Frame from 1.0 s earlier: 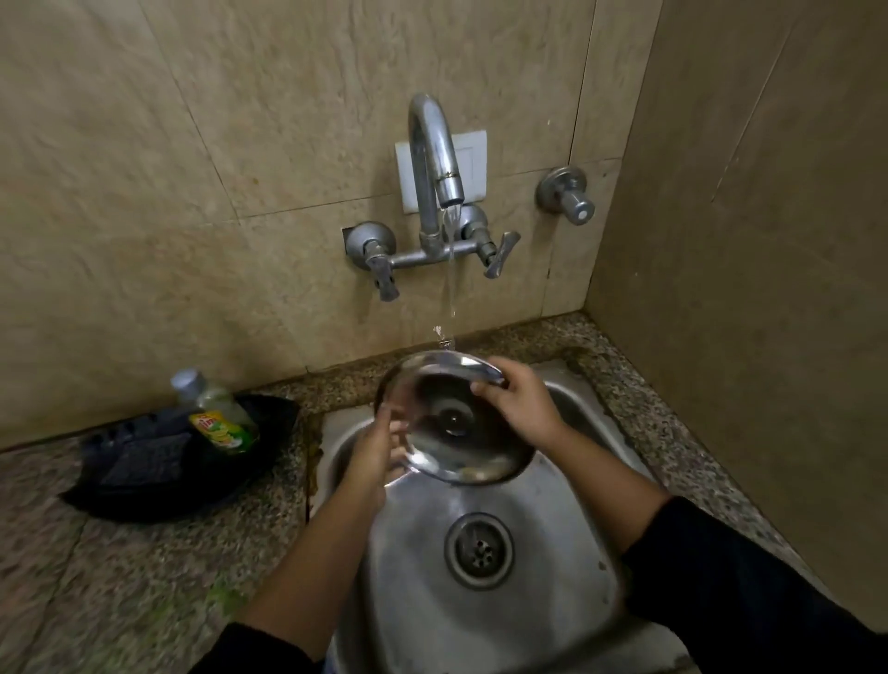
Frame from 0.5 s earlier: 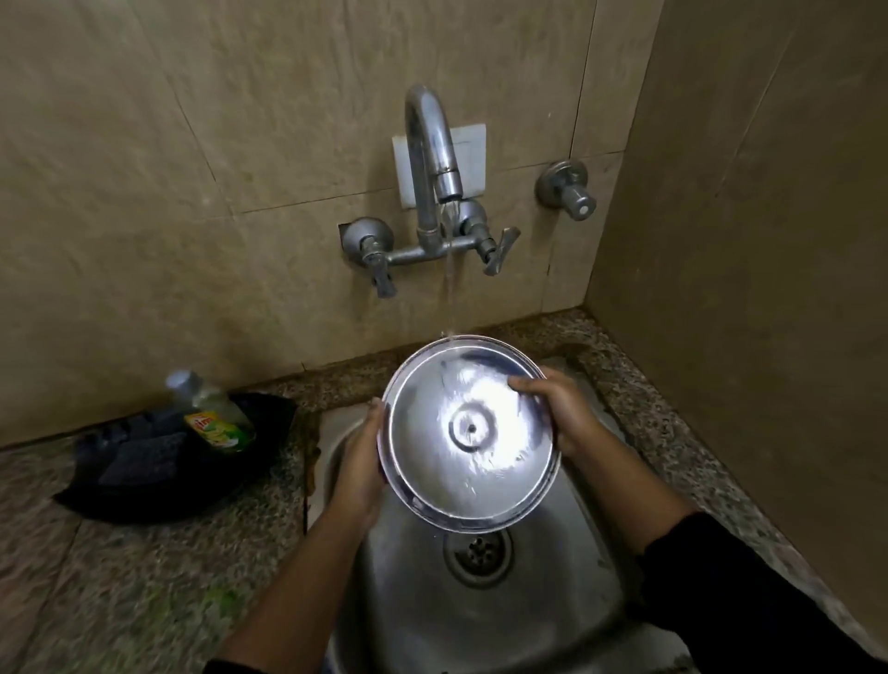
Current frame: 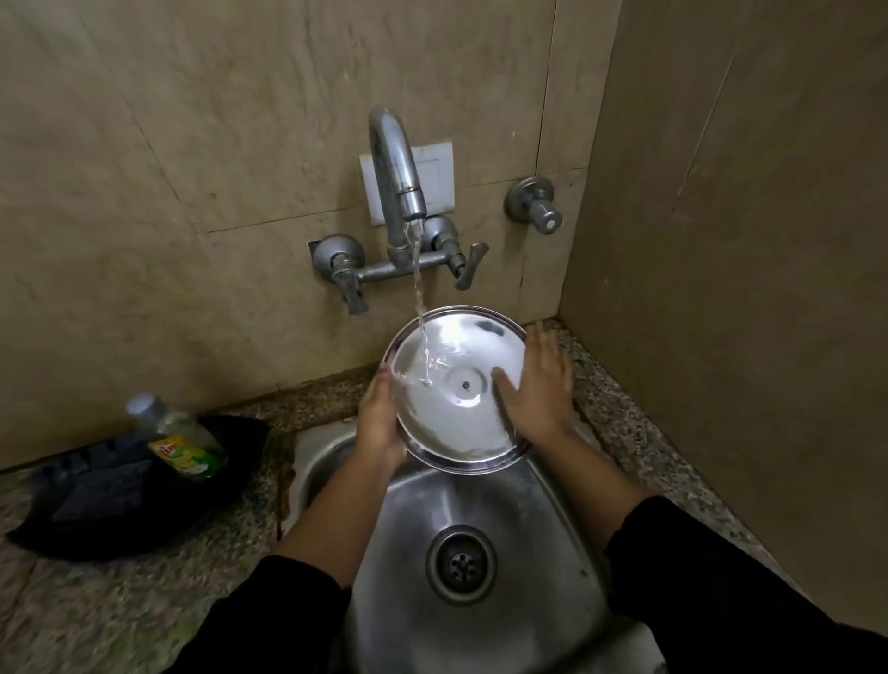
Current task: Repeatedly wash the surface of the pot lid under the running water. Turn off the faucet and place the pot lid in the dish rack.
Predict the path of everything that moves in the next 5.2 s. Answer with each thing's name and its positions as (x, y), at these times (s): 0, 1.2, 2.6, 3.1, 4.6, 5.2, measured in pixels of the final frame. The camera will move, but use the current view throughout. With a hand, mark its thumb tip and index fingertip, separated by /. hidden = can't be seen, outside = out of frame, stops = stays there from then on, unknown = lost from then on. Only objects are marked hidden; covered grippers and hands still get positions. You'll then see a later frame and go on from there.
steel pot lid with black knob: (462, 389) (450, 423) (385, 435) (389, 453) outside outside
left hand: (391, 363)/(409, 364) (373, 428)/(390, 426) (289, 422)/(313, 417) (295, 494)/(325, 479) outside outside
right hand: (498, 363)/(529, 333) (501, 404)/(484, 398) (451, 369)/(449, 363) (463, 420)/(437, 415) outside outside

